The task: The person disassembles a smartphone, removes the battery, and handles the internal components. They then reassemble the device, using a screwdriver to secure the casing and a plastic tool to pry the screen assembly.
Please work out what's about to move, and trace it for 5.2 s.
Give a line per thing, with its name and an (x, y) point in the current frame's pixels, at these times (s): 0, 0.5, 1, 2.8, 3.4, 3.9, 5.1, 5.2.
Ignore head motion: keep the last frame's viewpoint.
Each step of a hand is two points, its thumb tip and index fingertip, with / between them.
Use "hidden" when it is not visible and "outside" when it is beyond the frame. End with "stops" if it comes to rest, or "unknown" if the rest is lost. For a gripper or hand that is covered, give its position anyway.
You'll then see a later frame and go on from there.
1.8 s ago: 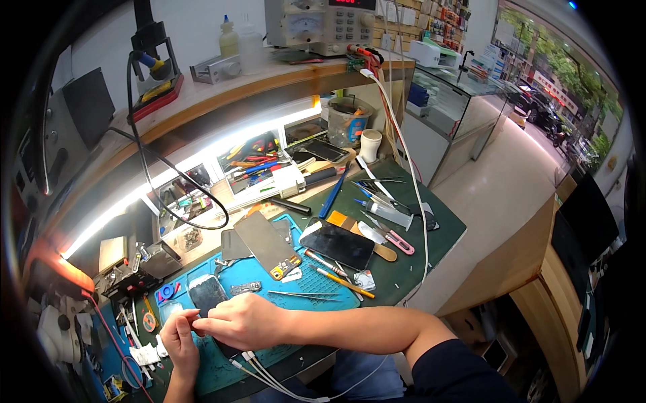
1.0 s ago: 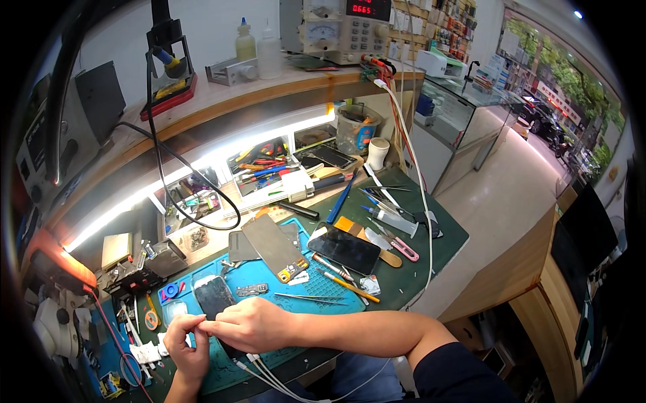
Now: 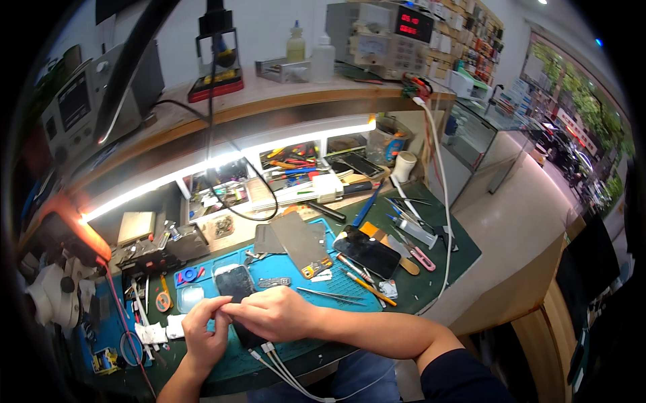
left hand: (226, 310)/(229, 300) (234, 304)/(236, 292) (232, 297)/(231, 279) (231, 297)/(227, 296) (232, 300)/(229, 292) (238, 302)/(235, 300) (225, 304)/(220, 290) (224, 305)/(217, 292)
right hand: (246, 319)/(231, 307) (261, 304)/(241, 298) (262, 288)/(250, 283) (263, 290)/(250, 285) (260, 295)/(246, 290) (256, 302)/(243, 295) (199, 246)/(193, 227) (187, 234)/(182, 213)

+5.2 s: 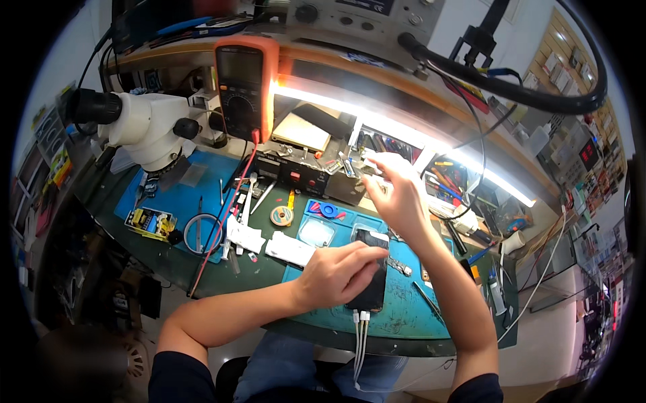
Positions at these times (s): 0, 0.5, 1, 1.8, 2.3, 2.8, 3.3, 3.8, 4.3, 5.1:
thin black display panel with flex cable: (323, 119) (328, 118) (380, 184) (389, 240) (401, 245) (391, 250) (388, 248) (392, 245) (395, 248) (394, 253)
left hand: (370, 262)/(382, 249) (375, 252)/(385, 234) (331, 202)/(322, 188) (365, 241)/(366, 221) (376, 266)/(376, 252) (372, 264)/(370, 255) (376, 264)/(372, 250) (369, 256)/(367, 236) (373, 265)/(370, 238) (375, 257)/(374, 241)
right hand: (369, 179)/(374, 159) (340, 136)/(346, 116) (391, 203)/(380, 179) (413, 256)/(408, 248) (403, 261)/(398, 245) (388, 269)/(385, 251) (376, 278)/(384, 243) (386, 274)/(392, 240) (389, 271)/(398, 239) (388, 273)/(390, 247)

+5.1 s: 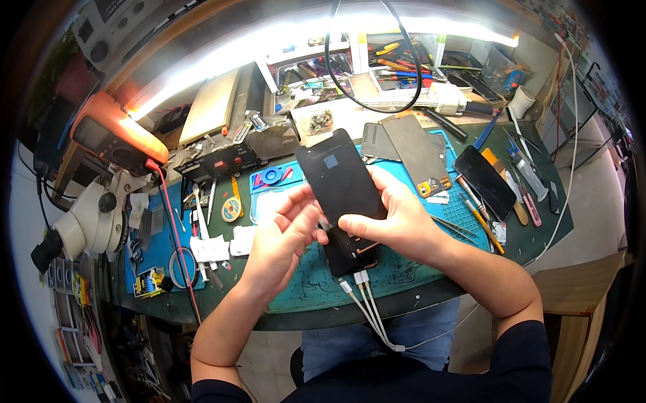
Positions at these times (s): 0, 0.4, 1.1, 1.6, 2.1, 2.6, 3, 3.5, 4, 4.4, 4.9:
thin black display panel with flex cable: (343, 191) (330, 211) (360, 166) (365, 164) (337, 176) (342, 172) (354, 156) (331, 176) (333, 178) (328, 176) (327, 176)
left hand: (318, 211)/(319, 188) (310, 202)/(310, 199) (168, 344)/(282, 392) (314, 240)/(321, 265) (333, 222)/(326, 233) (319, 216)/(324, 231) (303, 365)/(320, 359) (333, 229)/(331, 205) (335, 232)/(331, 215) (331, 228)/(328, 211) (325, 224)/(325, 205)
right hand: (345, 221)/(340, 184) (340, 249)/(331, 202) (358, 194)/(357, 160) (359, 194)/(358, 160) (351, 203)/(339, 180) (348, 213)/(345, 164) (357, 190)/(357, 163) (345, 210)/(337, 193) (346, 222)/(338, 185) (350, 195)/(347, 169) (362, 179)/(352, 167)

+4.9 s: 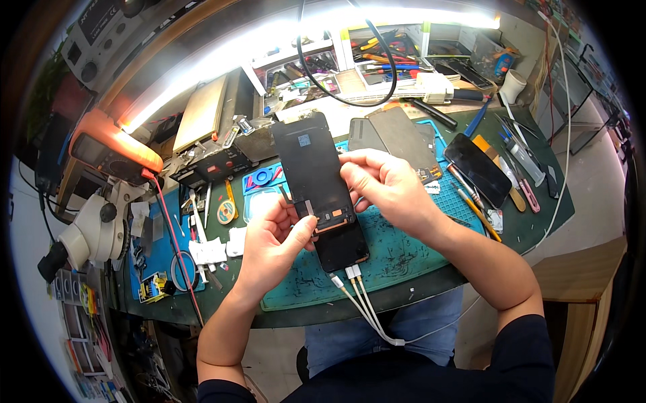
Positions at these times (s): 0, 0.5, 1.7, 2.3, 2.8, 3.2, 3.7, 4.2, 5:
thin black display panel with flex cable: (313, 173) (305, 197) (319, 195) (230, 89) (224, 80) hidden hidden hidden hidden
small cardboard box of phone screens: hidden hidden hidden hidden (211, 297) (211, 297) (211, 297) (205, 296) (229, 337)
left hand: (312, 221)/(312, 202) (304, 208)/(301, 192) (311, 213)/(298, 177) (301, 242)/(298, 226) (335, 360)/(324, 348) (304, 361)/(282, 353) (344, 322)/(344, 315) (294, 356)/(295, 350) (306, 357)/(307, 349)
right hand: (347, 175)/(338, 163) (333, 218)/(323, 193) (344, 206)/(333, 182) (265, 95)/(253, 90) (228, 89)/(250, 90) (261, 376)/(237, 378) (236, 359)/(233, 349) (222, 299)/(220, 296) (267, 325)/(268, 322)

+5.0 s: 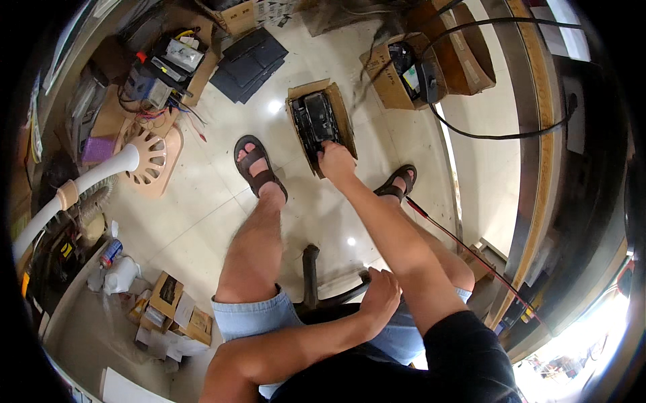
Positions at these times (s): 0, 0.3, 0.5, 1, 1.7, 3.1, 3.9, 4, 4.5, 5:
small cardboard box of phone screens: (320, 126) (331, 111) stops
phone screen assembly with dark backing: (320, 116) (318, 115) (322, 121) (362, 168) (356, 154) (224, 178) (294, 172) (298, 170) (328, 169) (327, 165)
phone screen assembly with silver patterned backing: hidden hidden hidden hidden hidden (323, 128) (341, 151) (347, 150) (380, 153) (381, 150)
left hand: (385, 293)/(387, 280) (393, 299)/(403, 286) (389, 295)/(397, 280) (318, 169)/(309, 155) (355, 137)/(363, 135) (215, 149)/(225, 139) (316, 161)/(315, 140) (325, 160)/(323, 137) (356, 163)/(352, 139) (359, 158)/(352, 130)
right hand: (327, 150)/(328, 146) (330, 137)/(332, 135) (334, 136)/(338, 134) (392, 204)/(385, 197) (372, 178)/(392, 151) (337, 138)/(339, 138) (368, 162)/(357, 156) (375, 158)/(363, 149) (380, 156)/(378, 142) (382, 151)/(378, 136)

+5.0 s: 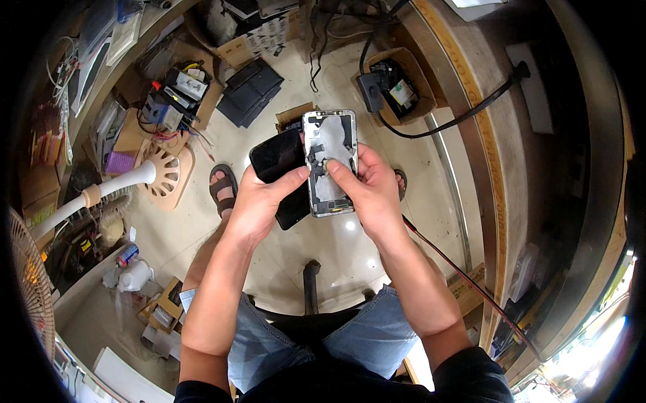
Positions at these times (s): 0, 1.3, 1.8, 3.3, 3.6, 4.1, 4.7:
phone screen assembly with dark backing: (283, 177) (274, 174) (273, 176) (265, 171) (258, 171) (249, 172) (292, 210)
phone screen assembly with silver patterned backing: (331, 162) (323, 157) (323, 159) (350, 153) (335, 166) (329, 172) (373, 332)
left hand: (306, 170)/(304, 146) (296, 168)/(293, 138) (298, 166)/(293, 135) (282, 156)/(278, 126) (275, 158)/(269, 126) (267, 164)/(262, 126) (288, 201)/(292, 176)
right hand: (331, 163)/(333, 150) (332, 163)/(327, 157) (334, 162)/(328, 149) (353, 155)/(306, 163) (339, 169)/(290, 193) (328, 182)/(285, 207) (401, 335)/(378, 316)

